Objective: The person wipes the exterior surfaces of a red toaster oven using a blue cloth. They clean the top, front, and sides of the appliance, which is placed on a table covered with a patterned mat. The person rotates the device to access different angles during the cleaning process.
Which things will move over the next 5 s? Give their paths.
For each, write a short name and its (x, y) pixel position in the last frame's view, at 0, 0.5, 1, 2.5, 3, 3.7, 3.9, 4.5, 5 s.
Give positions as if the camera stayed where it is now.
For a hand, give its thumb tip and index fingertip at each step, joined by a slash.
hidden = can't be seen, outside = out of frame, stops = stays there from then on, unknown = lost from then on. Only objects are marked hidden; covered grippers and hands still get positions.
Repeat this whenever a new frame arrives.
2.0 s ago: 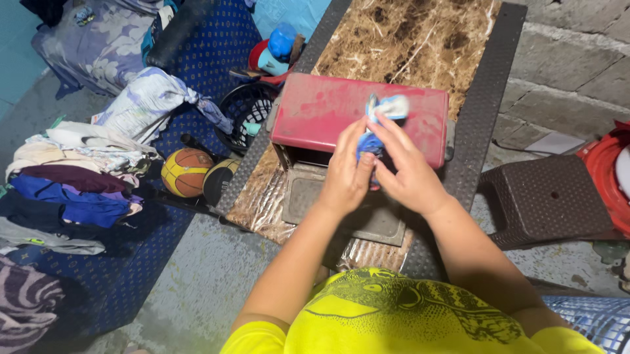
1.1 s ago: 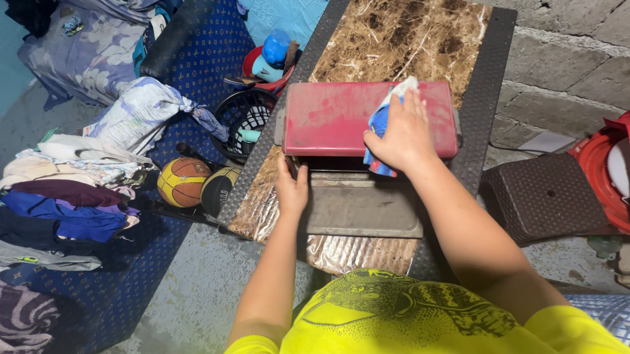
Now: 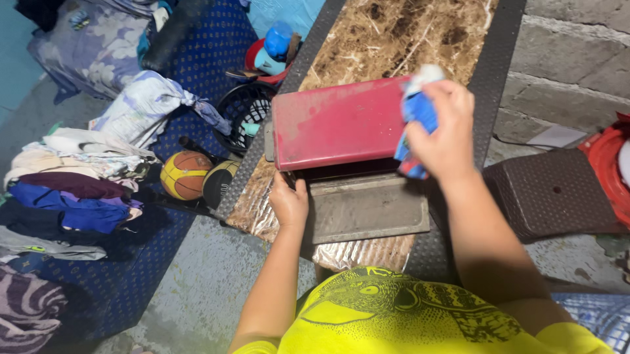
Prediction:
blue patterned cloth: (417, 118) (395, 94) (297, 119) (292, 152) (332, 105) (284, 151) (287, 158) (405, 98) (436, 96)
red toaster oven: (356, 142) (358, 141) (362, 136) (366, 136) (366, 135) (368, 134) (365, 132) (361, 139) (361, 137)
left hand: (299, 180)/(288, 171) (301, 177)/(287, 162) (303, 176)/(289, 165) (300, 176)/(289, 164) (308, 175)/(291, 160) stops
right hand: (414, 125)/(425, 88) (379, 103)/(409, 66) (291, 133)/(293, 93) (298, 168)/(289, 147) (318, 107)/(328, 73) (287, 161)/(276, 143) (298, 176)/(285, 157) (405, 95)/(398, 67) (439, 80)/(440, 65)

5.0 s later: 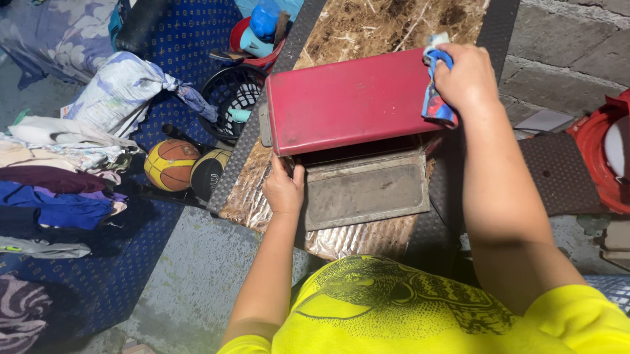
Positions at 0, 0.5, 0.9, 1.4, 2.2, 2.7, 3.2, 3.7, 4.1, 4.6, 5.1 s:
blue patterned cloth: (437, 81) (471, 147) (426, 53) (431, 106) (426, 78) (259, 134) (259, 190) (280, 142) (272, 87) (276, 147) (270, 128)
left hand: (298, 165)/(279, 149) (297, 162)/(283, 155) (298, 162)/(284, 156) (297, 161)/(280, 149) (298, 165)/(280, 148) (301, 167)/(292, 162) (252, 182)/(243, 167) (277, 133)/(276, 124) (270, 78)/(268, 75) (273, 140)/(271, 130) (270, 124)/(270, 114)
right hand: (440, 64)/(441, 47) (469, 130)/(459, 110) (440, 53)/(433, 33) (431, 137)/(428, 110) (423, 111)/(431, 83) (280, 161)/(269, 137) (261, 208)/(253, 172) (306, 154)/(306, 117) stops

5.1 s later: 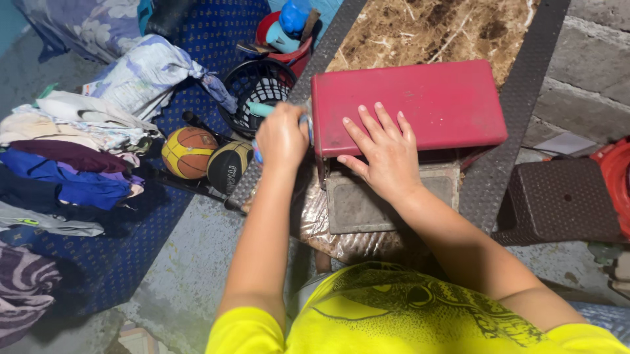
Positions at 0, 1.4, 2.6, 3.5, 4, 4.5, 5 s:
blue patterned cloth: (303, 126) (301, 105) (311, 80) (309, 77) (314, 134) (276, 126) (277, 140)
left hand: (304, 121)/(304, 112) (305, 104)/(305, 97) (312, 73)/(310, 72) (312, 74)/(310, 71) (313, 131)/(314, 125) (329, 105)/(326, 102) (334, 127)/(335, 123)
right hand: (339, 158)/(346, 118) (342, 158)/(349, 118) (342, 158)/(348, 117) (341, 154)/(348, 114) (339, 155)/(346, 114) (340, 151)/(349, 113) (342, 151)/(355, 109)

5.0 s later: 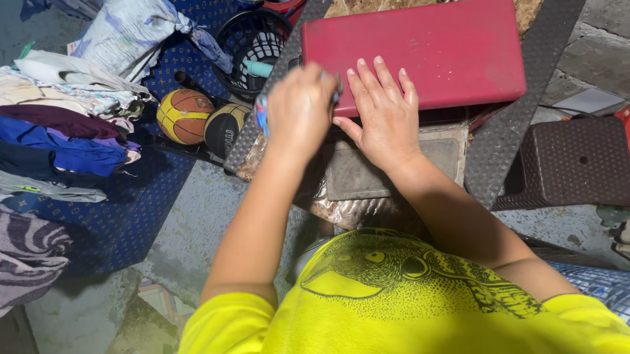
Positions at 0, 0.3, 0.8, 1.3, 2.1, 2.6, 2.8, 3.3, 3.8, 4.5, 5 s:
blue patterned cloth: (266, 110) (318, 165) (322, 59) (412, 29) (510, 75) (489, 57) (444, 70) (307, 143) (312, 132) (332, 145) (404, 158)
red toaster oven: (408, 85) (402, 85) (406, 87) (393, 88) (395, 92) (395, 85) (397, 87) (400, 88) (402, 77) (398, 72) (400, 68)
left hand: (329, 95)/(330, 89) (330, 147)/(330, 136) (344, 75)/(301, 26) (443, 41)/outside (495, 115)/(525, 85) (486, 97)/(507, 64) (437, 107)/(454, 78) (318, 162)/(311, 140) (323, 145)/(313, 124) (341, 160)/(323, 131) (402, 181)/(415, 161)
right hand: (338, 122)/(353, 72) (344, 126)/(352, 79) (501, 43)/(506, 31) (514, 35)/(498, 32) (561, 50)/(503, 47) (510, 58)/(501, 60) (503, 59)/(497, 64) (505, 61)/(498, 65) (506, 63)/(499, 69) (448, 148)/(454, 135) (448, 147)/(453, 135)

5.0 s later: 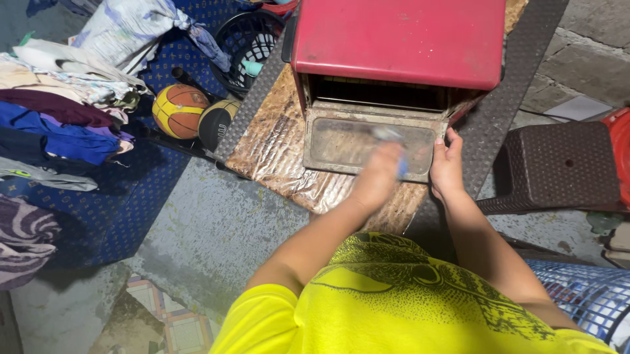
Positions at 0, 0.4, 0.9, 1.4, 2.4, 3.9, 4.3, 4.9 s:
blue patterned cloth: (394, 149) (423, 147) (324, 137) (367, 157) (366, 114) (309, 158) (317, 139) (357, 159)
left hand: (391, 173)/(404, 153) (409, 168)/(421, 145) (326, 159)/(320, 133) (371, 180)/(368, 155) (354, 127)/(361, 110) (314, 172)/(303, 160) (324, 163)/(315, 130) (359, 174)/(363, 164)
right hand: (438, 140)/(444, 129) (440, 146)/(428, 145) (438, 149)/(426, 148) (436, 147)/(422, 143) (430, 158)/(420, 156) stops

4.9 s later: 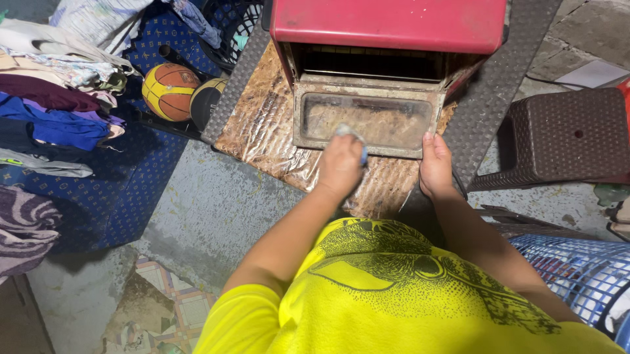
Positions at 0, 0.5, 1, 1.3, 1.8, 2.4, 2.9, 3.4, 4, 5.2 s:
blue patterned cloth: (352, 144) (421, 139) (343, 128) (298, 113) (419, 120) (422, 154) (322, 152) (399, 155) (310, 138) (387, 94)
red toaster oven: (382, 41) (381, 40) (383, 45) (381, 49) (379, 45) (371, 48) (372, 42) (372, 42) (374, 40) (382, 36)
left hand: (354, 159)/(359, 149) (421, 160)/(429, 137) (347, 151)/(349, 124) (301, 130)/(299, 104) (421, 136)/(425, 121) (412, 175)/(423, 162) (316, 170)/(323, 149) (390, 168)/(403, 153) (310, 146)/(315, 132) (378, 115)/(384, 90)
right hand: (429, 136)/(417, 134) (441, 134)/(423, 130) (436, 139)/(421, 139) (435, 138)/(419, 137) (433, 138)/(417, 139) (437, 140)/(420, 143) (423, 141)/(409, 142) (420, 141)/(408, 142) (420, 142)/(408, 144) (421, 146)/(410, 144)

